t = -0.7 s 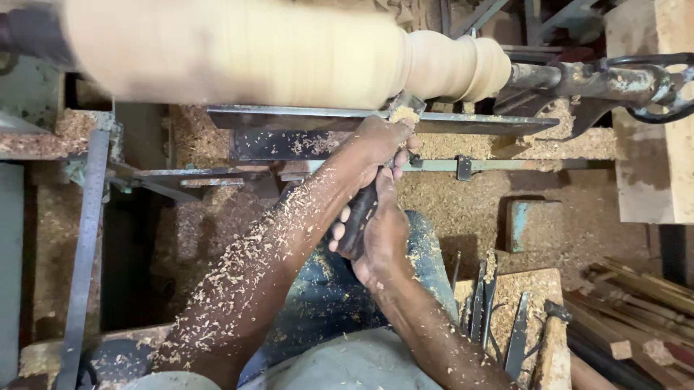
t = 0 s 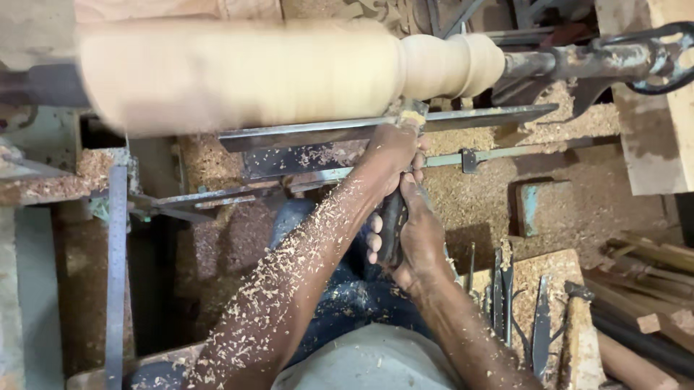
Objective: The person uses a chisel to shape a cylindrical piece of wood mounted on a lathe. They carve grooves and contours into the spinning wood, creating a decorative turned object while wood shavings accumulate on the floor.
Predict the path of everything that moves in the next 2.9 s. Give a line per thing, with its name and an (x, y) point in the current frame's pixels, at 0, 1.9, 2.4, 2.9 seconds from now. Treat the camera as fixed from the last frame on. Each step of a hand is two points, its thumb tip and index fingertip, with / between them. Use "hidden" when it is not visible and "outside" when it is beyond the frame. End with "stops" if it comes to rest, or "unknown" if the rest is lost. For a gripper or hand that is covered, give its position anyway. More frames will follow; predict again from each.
wide chisel with dark handle: (398, 184) (551, 333) stops
right hand: (409, 177)/(388, 195) outside outside outside

